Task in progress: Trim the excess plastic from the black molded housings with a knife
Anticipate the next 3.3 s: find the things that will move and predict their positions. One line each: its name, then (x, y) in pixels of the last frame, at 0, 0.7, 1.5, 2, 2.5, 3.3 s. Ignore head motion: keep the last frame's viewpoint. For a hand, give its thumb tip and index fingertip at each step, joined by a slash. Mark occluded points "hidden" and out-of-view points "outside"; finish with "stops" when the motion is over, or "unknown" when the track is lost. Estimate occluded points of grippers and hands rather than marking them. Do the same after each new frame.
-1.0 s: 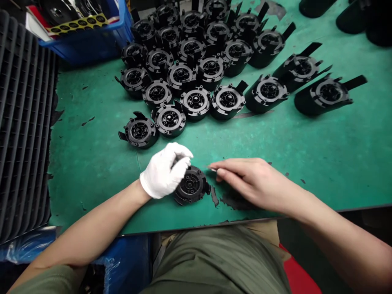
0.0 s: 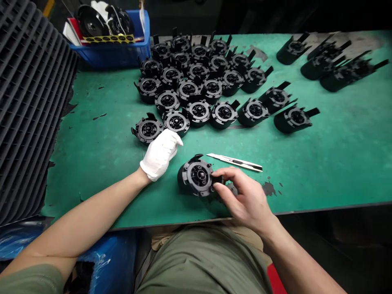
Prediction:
silver utility knife: (236, 162) (236, 162) (236, 162) (236, 162) (232, 160) (226, 172)
right hand: (217, 183)/(214, 175) (211, 190)/(214, 182) (210, 190)/(214, 182) (211, 188)/(219, 181) (235, 162)/(236, 157) (238, 177)/(228, 169)

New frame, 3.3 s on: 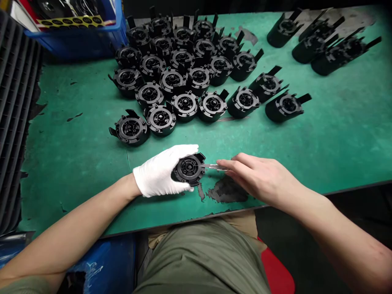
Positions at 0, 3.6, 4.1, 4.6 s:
silver utility knife: (217, 167) hidden (250, 138) (250, 138)
black molded housing: hidden outside outside (293, 182)
right hand: (229, 172)/(220, 164) outside outside (306, 186)/(299, 184)

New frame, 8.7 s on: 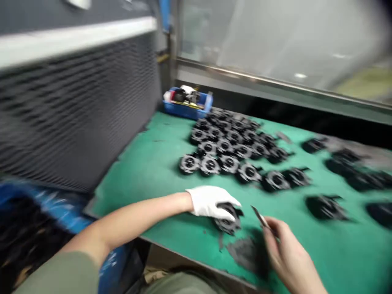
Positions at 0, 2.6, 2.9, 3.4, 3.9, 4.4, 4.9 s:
silver utility knife: (262, 220) hidden (252, 236) (246, 230) (241, 226) (240, 226) (245, 227)
left hand: (238, 225)/(241, 209) (253, 257)/(249, 213) (229, 248)/(236, 205) (235, 248)/(233, 223) (232, 245)/(232, 222) (232, 241)/(231, 222) (230, 247)/(238, 202)
right hand: (268, 237)/(263, 226) (292, 236)/(284, 222) (261, 245)/(253, 231) (255, 239)/(247, 224) (250, 234)/(247, 227) (249, 233)/(245, 229) (257, 238)/(250, 221)

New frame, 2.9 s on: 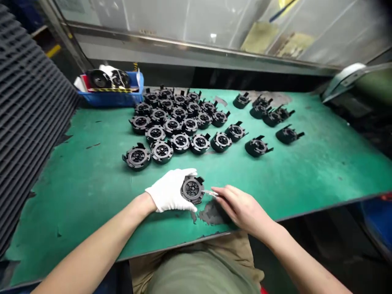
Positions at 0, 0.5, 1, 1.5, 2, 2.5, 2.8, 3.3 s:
silver utility knife: (212, 194) (206, 191) (202, 191) (202, 191) (205, 190) (199, 191) stops
left hand: (197, 214)/(196, 174) (201, 212)/(195, 191) (198, 211)/(194, 191) (198, 207)/(193, 192) (198, 213)/(195, 172) stops
right hand: (219, 197)/(212, 189) (214, 194)/(206, 186) (210, 193)/(206, 188) (209, 193)/(206, 190) (215, 193)/(207, 183) (217, 194)/(203, 185) (218, 194)/(202, 184) (217, 191)/(203, 182)

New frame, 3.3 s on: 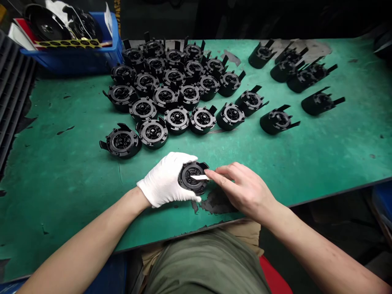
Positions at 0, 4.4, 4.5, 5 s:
silver utility knife: (202, 177) hidden (208, 170) (221, 164)
black molded housing: (194, 178) (200, 177) (194, 168) (197, 170)
left hand: (200, 203)/(197, 160) (201, 180)/(195, 161) (205, 191)/(195, 156) (194, 183)/(203, 148)
right hand: (224, 179)/(206, 170) (193, 180)/(191, 160) (209, 183)/(203, 169) (227, 170)/(223, 165)

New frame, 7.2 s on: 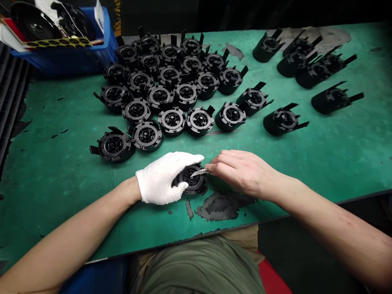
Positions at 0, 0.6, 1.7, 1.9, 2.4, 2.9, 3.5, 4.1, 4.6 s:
left hand: (185, 183)/(203, 160) (195, 204)/(203, 159) (195, 204)/(202, 158) (195, 204)/(203, 158) (196, 205)/(204, 158) (195, 204)/(204, 158) (195, 204)/(203, 158) (194, 200)/(202, 157) (194, 201)/(202, 158)

